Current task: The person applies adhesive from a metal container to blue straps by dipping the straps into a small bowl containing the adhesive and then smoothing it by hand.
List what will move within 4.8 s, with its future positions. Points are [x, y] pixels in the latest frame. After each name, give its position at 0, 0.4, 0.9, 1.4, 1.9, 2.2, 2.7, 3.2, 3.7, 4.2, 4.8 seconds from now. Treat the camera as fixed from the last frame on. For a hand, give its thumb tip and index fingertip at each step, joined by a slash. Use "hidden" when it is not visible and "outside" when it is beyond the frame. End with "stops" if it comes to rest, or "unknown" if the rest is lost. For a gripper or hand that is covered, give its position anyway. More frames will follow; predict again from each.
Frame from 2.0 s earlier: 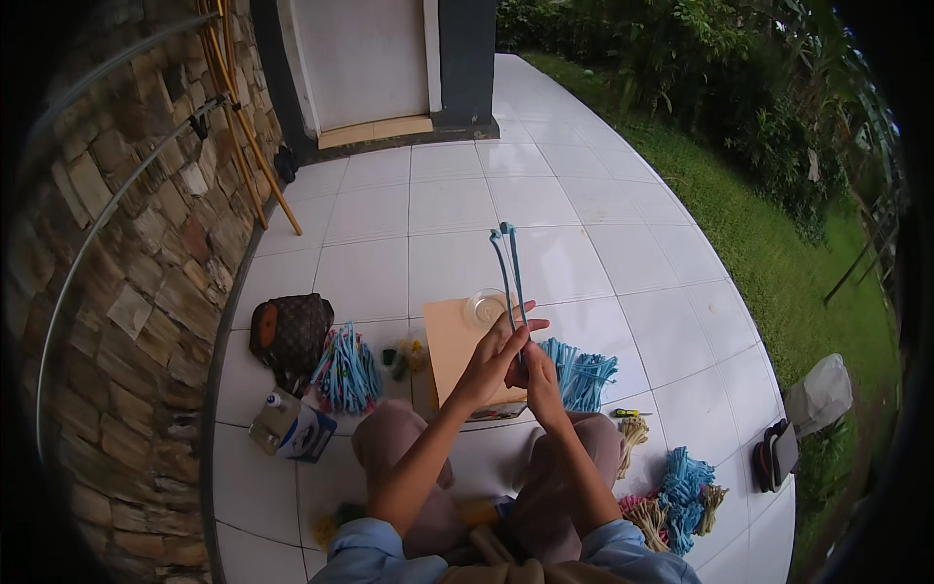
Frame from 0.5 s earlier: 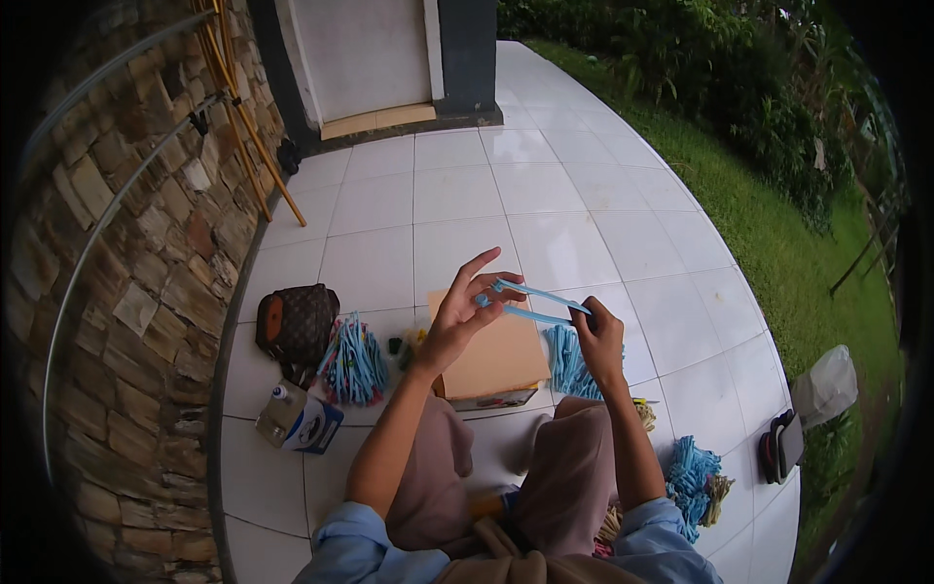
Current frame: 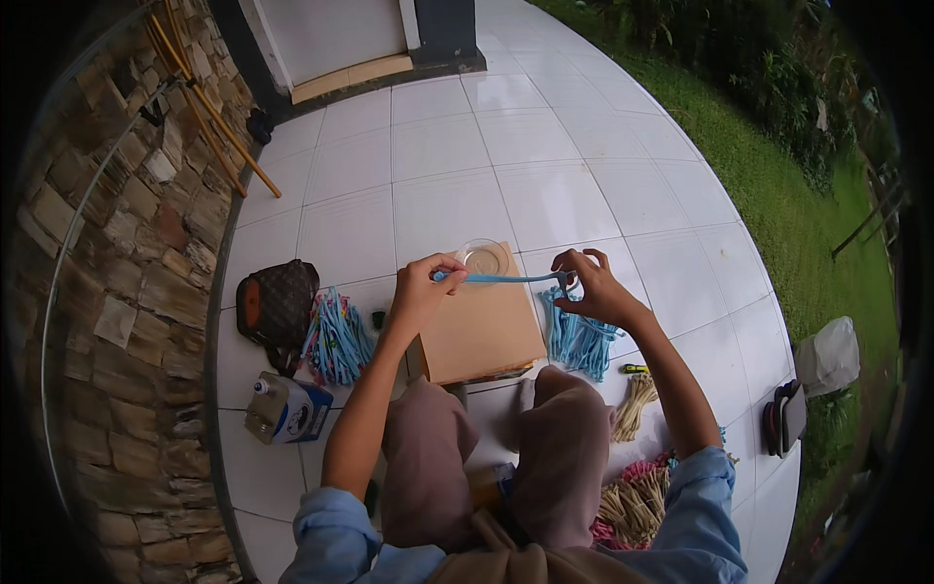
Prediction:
pair of blue sandal straps: [533, 279] [522, 305] [515, 296] [515, 296] [515, 296] [517, 296] [518, 297] [517, 298] stops
left hand: [463, 275]/[461, 272] [473, 313]/[478, 311] [491, 329]/[494, 308] [508, 336]/[505, 300] stops
right hand: [559, 301]/[560, 271] [543, 315]/[538, 298] [532, 304]/[530, 292] [530, 303]/[531, 292] [532, 303]/[531, 293] [530, 309]/[532, 292] [537, 308]/[535, 296] [537, 308]/[536, 295] [534, 298]/[498, 271] [536, 299]/[496, 271] [537, 311]/[517, 297]

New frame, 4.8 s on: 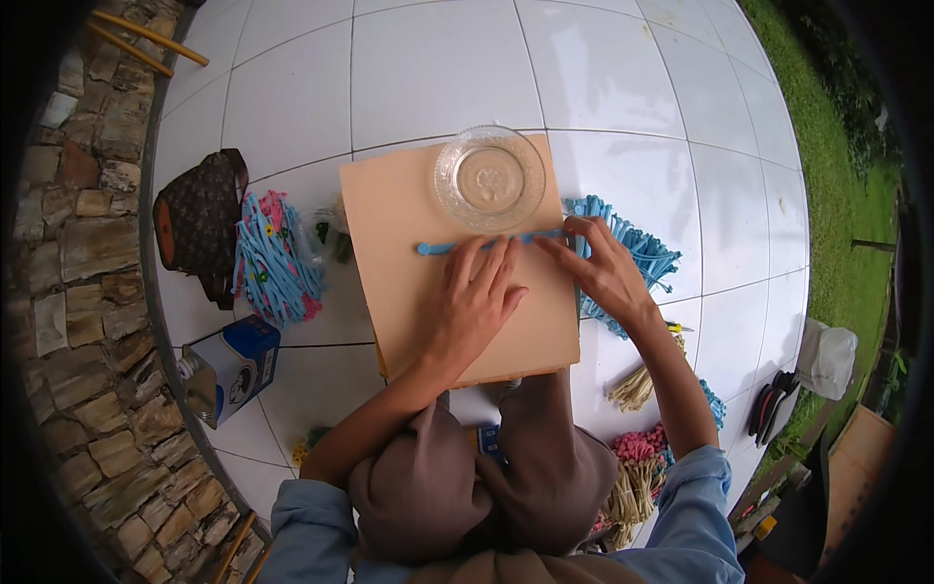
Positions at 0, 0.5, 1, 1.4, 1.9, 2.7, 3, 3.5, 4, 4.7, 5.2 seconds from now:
pair of blue sandal straps: [531, 237] [539, 234] [590, 249] [859, 430] outside hidden hidden outside outside outside outside
left hand: [520, 291]/[515, 241] [518, 289]/[517, 239] [478, 298]/[479, 284] [815, 453]/[850, 391] unknown
right hand: [572, 262]/[545, 236] [579, 248]/[570, 213] [621, 257]/[642, 231] unknown

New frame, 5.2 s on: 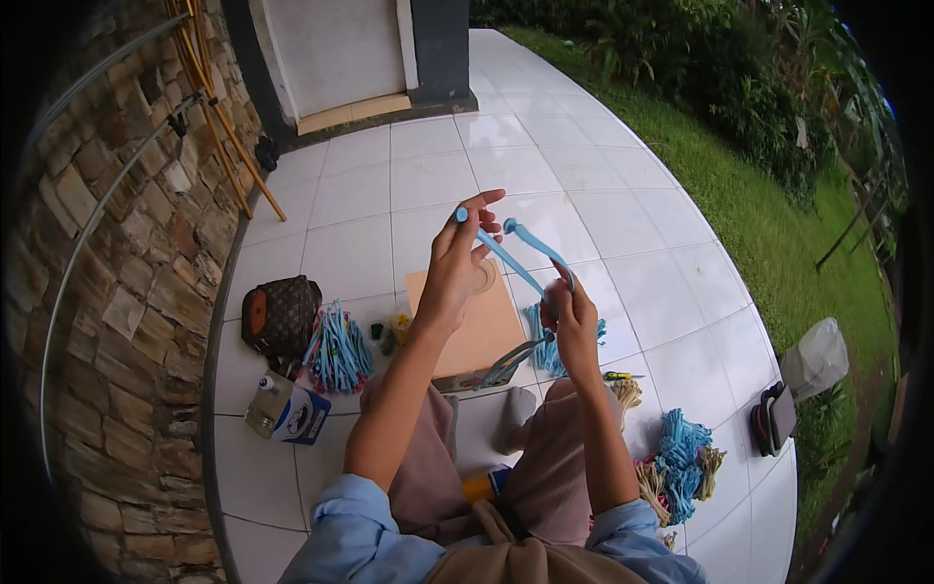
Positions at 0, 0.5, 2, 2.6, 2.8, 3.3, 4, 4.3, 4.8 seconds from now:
pair of blue sandal straps: [546, 292] [572, 264] [506, 307] [508, 307] [508, 308] [496, 310] stops
left hand: [472, 207]/[496, 201] [489, 278]/[476, 274] [455, 332]/[477, 319] [456, 335]/[487, 314] [462, 334]/[488, 315] stops
right hand: [558, 280]/[550, 256] [581, 246]/[571, 226] [512, 310]/[521, 269] [516, 309]/[525, 270] [518, 311]/[525, 272] [518, 315]/[521, 297] [492, 290]/[479, 283] [512, 282]/[496, 269] [513, 326]/[501, 308]

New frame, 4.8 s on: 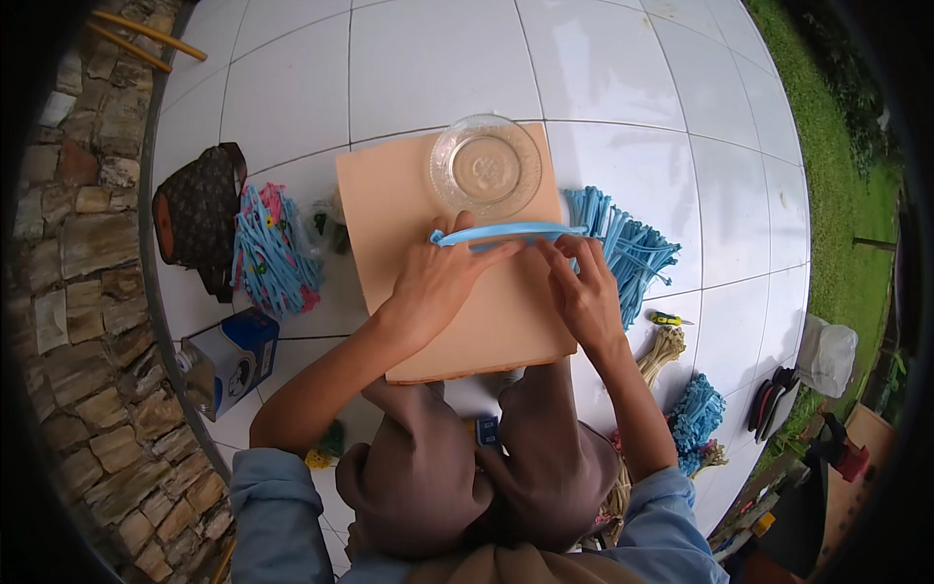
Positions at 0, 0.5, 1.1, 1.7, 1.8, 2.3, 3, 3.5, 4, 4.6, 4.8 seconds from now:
pair of blue sandal straps: [522, 231] [516, 231] [619, 321] [332, 322] [354, 310] hidden hidden hidden hidden hidden hidden
pair of blue sandal straps: hidden hidden hidden hidden hidden hidden hidden [634, 259] [687, 244] [749, 346] [748, 357]
left hand: [461, 263]/[515, 237] [460, 263]/[514, 239] [364, 362]/[361, 340] [317, 285]/[330, 260] [344, 272]/[355, 255] [314, 251]/[316, 240] [602, 325]/[612, 315] [610, 258]/[626, 237] [657, 253]/[661, 242] [724, 359]/[714, 340] [709, 369]/[701, 344]
right hand: [559, 270]/[544, 238] [598, 245]/[603, 215] [760, 333]/[864, 260] [325, 281]/[323, 242] [347, 273]/[351, 241] [358, 275]/[362, 249] [655, 323]/[655, 301] [640, 283]/[652, 259] [703, 277]/[733, 260] [768, 378]/[787, 332] [793, 379]/[815, 347]

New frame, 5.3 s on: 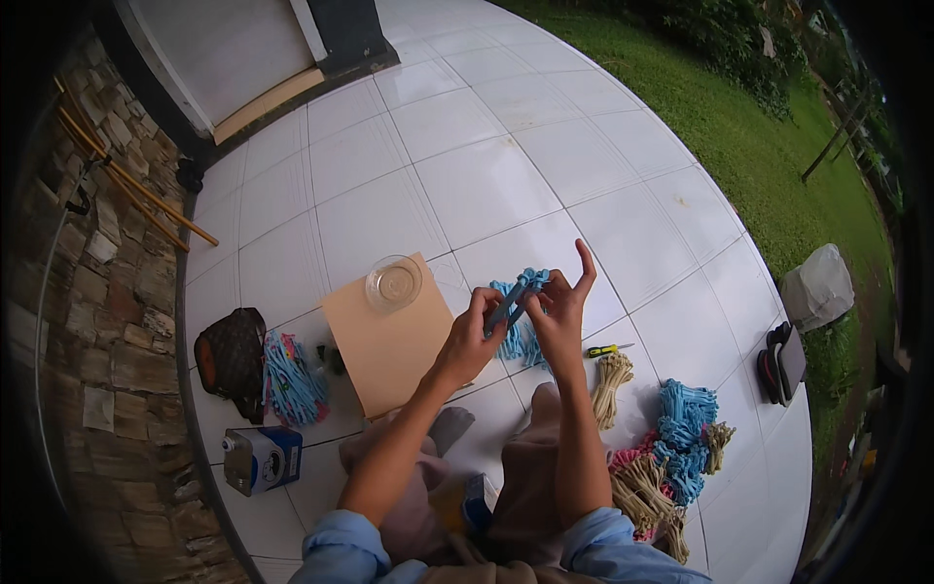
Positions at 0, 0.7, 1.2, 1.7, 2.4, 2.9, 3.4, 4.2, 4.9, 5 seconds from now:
pair of blue sandal straps: [512, 299] [445, 365] [492, 322] [514, 325] [530, 314] [509, 279] [451, 308] [443, 305] stops
left hand: [499, 316]/[493, 301] [387, 291]/[404, 323] [494, 322]/[487, 319] [517, 325]/[528, 318] [471, 309]/[478, 320] [358, 307]/[317, 270] [411, 322]/[414, 310] [407, 336]/[416, 318] stops
right hand: [531, 293]/[573, 249] [513, 277]/[496, 253] [501, 329]/[540, 273] [531, 318]/[590, 268] [551, 294]/[594, 245] [513, 286]/[538, 240] [473, 316]/[461, 268] [454, 309]/[459, 284] stops

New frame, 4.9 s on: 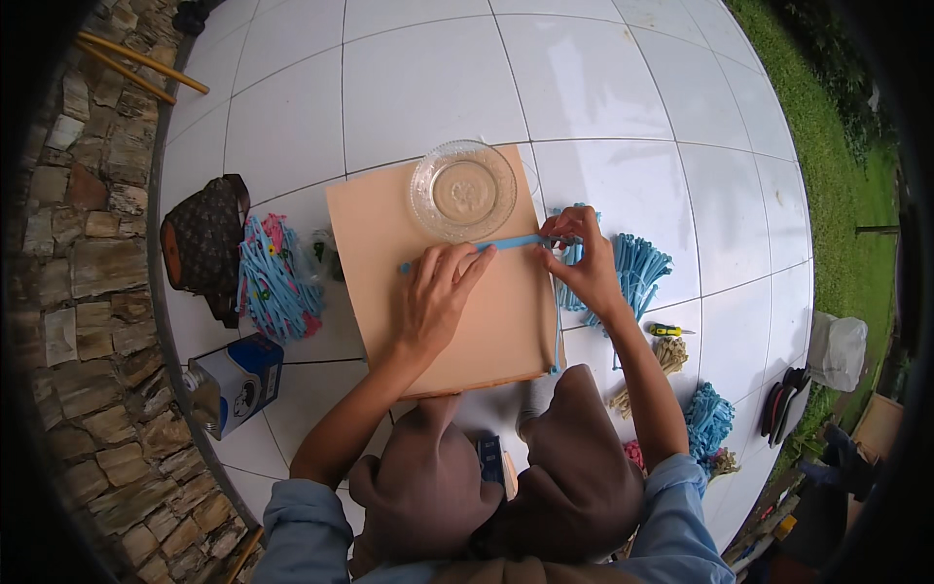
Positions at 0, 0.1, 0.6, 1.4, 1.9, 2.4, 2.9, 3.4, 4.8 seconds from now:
pair of blue sandal straps: [525, 241] [525, 241] [526, 242] [523, 241] [518, 244] [558, 295] [710, 365] [776, 547] [557, 272]
left hand: [459, 279]/[489, 245] [461, 279]/[490, 245] [471, 282]/[495, 246] [471, 279]/[496, 247] [471, 279]/[496, 246] [470, 288]/[484, 277] [750, 373]/[740, 280] [688, 535]/[706, 512] [489, 278]/[477, 277]
right hand: [540, 250]/[559, 220] [540, 251]/[559, 220] [545, 264]/[570, 234] [558, 266]/[516, 240] [549, 266]/[525, 232] [597, 281]/[616, 245] [627, 440]/[636, 452] unknown

